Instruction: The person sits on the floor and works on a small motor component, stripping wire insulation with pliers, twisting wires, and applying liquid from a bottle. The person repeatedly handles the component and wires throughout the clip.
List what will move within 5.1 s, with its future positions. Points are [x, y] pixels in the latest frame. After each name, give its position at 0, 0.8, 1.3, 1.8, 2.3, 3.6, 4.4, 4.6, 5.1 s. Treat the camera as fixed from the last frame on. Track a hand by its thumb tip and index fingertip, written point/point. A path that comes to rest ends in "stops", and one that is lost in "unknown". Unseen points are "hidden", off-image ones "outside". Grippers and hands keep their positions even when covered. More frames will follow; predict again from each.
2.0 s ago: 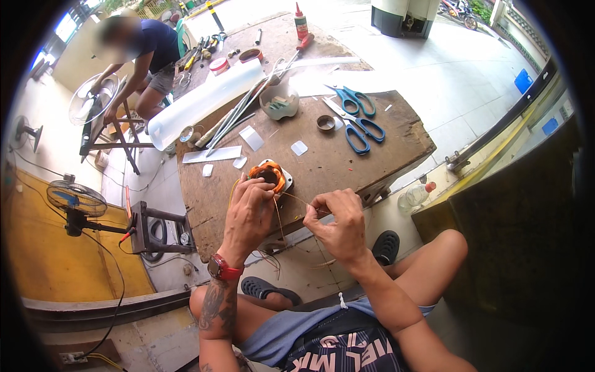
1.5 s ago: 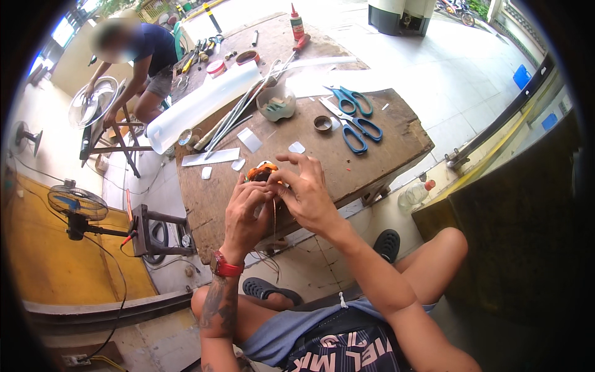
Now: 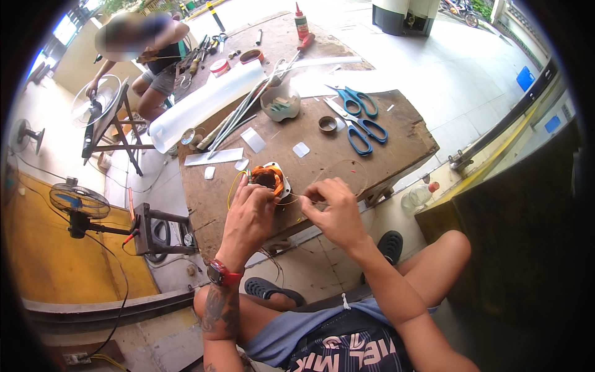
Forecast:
thin tan lacing string: [290, 202] [386, 186] [359, 232] [294, 201] [283, 201] [286, 217] [295, 214] [313, 203] [304, 235]
left hand: [272, 203]/[271, 196] [280, 194]/[273, 171] [280, 192]/[277, 189] [272, 203]/[269, 199] [273, 203]/[270, 198] [273, 202]/[270, 198] [273, 202]/[272, 199] [274, 203]/[268, 195] [275, 202]/[273, 200]
right hand: [307, 201]/[311, 198] [462, 243]/[491, 207] [478, 265]/[510, 281] [304, 205]/[308, 202] [296, 203]/[294, 189] [335, 195]/[341, 191] [286, 178]/[291, 165] [360, 215]/[376, 200] [366, 182]/[367, 178]

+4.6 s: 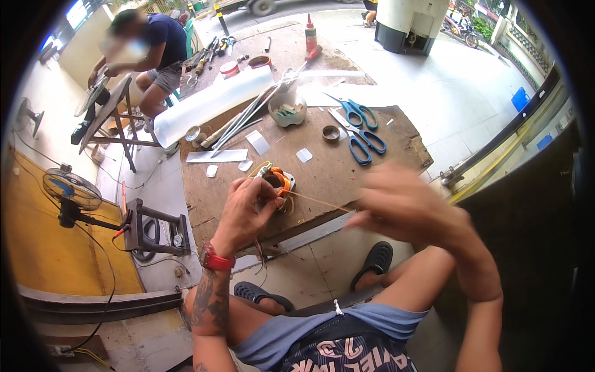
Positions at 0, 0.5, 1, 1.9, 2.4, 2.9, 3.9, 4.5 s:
thin tan lacing string: [321, 202] [313, 229] [278, 230] [328, 222] [286, 222] [314, 211] [271, 223] [269, 223]
right hand: [363, 215]/[379, 201] [371, 184]/[372, 180] [293, 203]/[295, 196] [401, 183]/[409, 172] [304, 205]/[309, 199] [332, 226]/[353, 219] [280, 201]/[285, 194] [291, 218]/[296, 214]

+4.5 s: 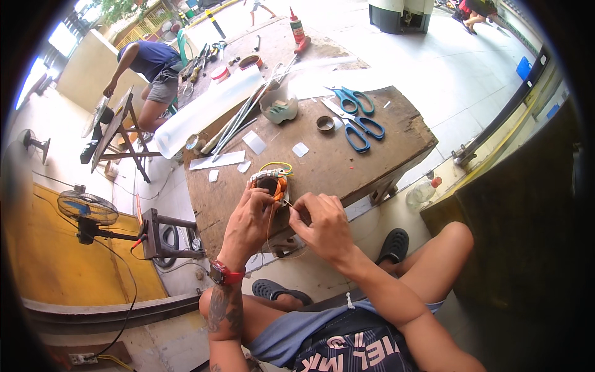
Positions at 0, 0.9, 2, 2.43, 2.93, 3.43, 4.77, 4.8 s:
thin tan lacing string: [271, 221] [294, 201] [266, 242] [304, 188] [280, 198] [294, 214] [289, 217] [285, 221]
right hand: [292, 215]/[297, 210] [319, 217]/[339, 218] [286, 207]/[290, 199] [322, 182]/[331, 179] [281, 184]/[276, 179] [311, 224]/[316, 222] [299, 230]/[316, 230] [289, 246]/[304, 246]

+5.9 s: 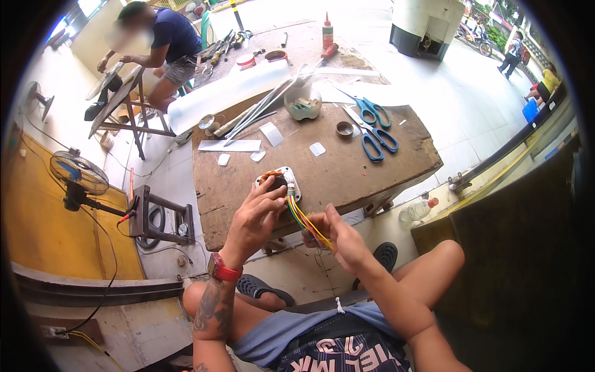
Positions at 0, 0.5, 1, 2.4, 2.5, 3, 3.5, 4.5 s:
thin tan lacing string: hidden hidden [316, 235] [292, 219] [293, 219] [298, 217] [287, 222] [300, 215]
left hand: [279, 213]/[283, 206] [286, 222]/[290, 216] [283, 204]/[278, 188] [280, 203]/[273, 201] [280, 204]/[273, 200] [280, 209]/[279, 203] [279, 207]/[276, 202] [286, 215]/[286, 208]
right hand: [324, 208]/[306, 217] [294, 227]/[291, 243] [354, 164]/[346, 187] [311, 215]/[315, 211] [310, 214]/[314, 210] [310, 220]/[311, 216] [289, 198]/[287, 188] [301, 224]/[309, 235]

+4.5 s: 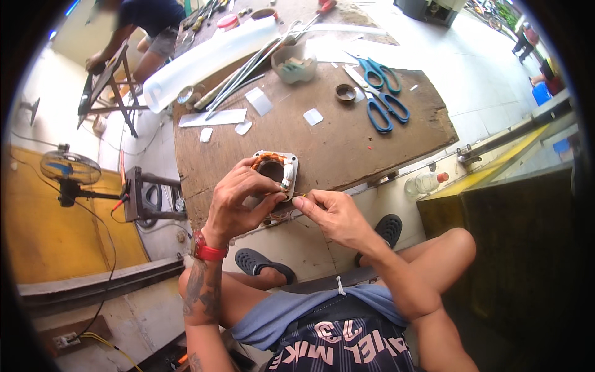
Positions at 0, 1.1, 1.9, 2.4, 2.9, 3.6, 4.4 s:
thin tan lacing string: [294, 195] [282, 196] [290, 190] [267, 179] [298, 196] [300, 194] [276, 181]
left hand: [278, 196]/[277, 189] [272, 198]/[269, 190] [271, 198]/[267, 188] [270, 197]/[267, 192] [274, 197]/[274, 190] [276, 201]/[286, 198] [266, 185]/[271, 171]
right hand: [296, 206]/[305, 217] [288, 205]/[295, 201] [289, 207]/[294, 202] [284, 191]/[277, 177] [297, 202]/[312, 195] [316, 201]/[320, 193] [291, 192]/[286, 174]

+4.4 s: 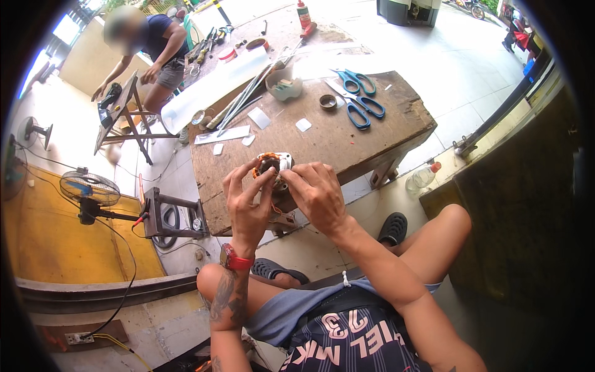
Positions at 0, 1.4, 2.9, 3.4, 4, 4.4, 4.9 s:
thin tan lacing string: [277, 179] [289, 199] [275, 173] [292, 185] [285, 184] [289, 184] [292, 194]
left hand: [269, 183]/[272, 170] [274, 175]/[270, 172] [259, 195]/[258, 187] [258, 179]/[260, 172] [270, 198]/[270, 183] [275, 174]/[273, 173] [278, 183]/[273, 169]
right hand: [290, 187]/[285, 172] [302, 200]/[298, 206] [282, 177]/[288, 173] [302, 186]/[305, 181] [298, 182]/[301, 178] [303, 181]/[297, 184] [297, 201]/[295, 195]

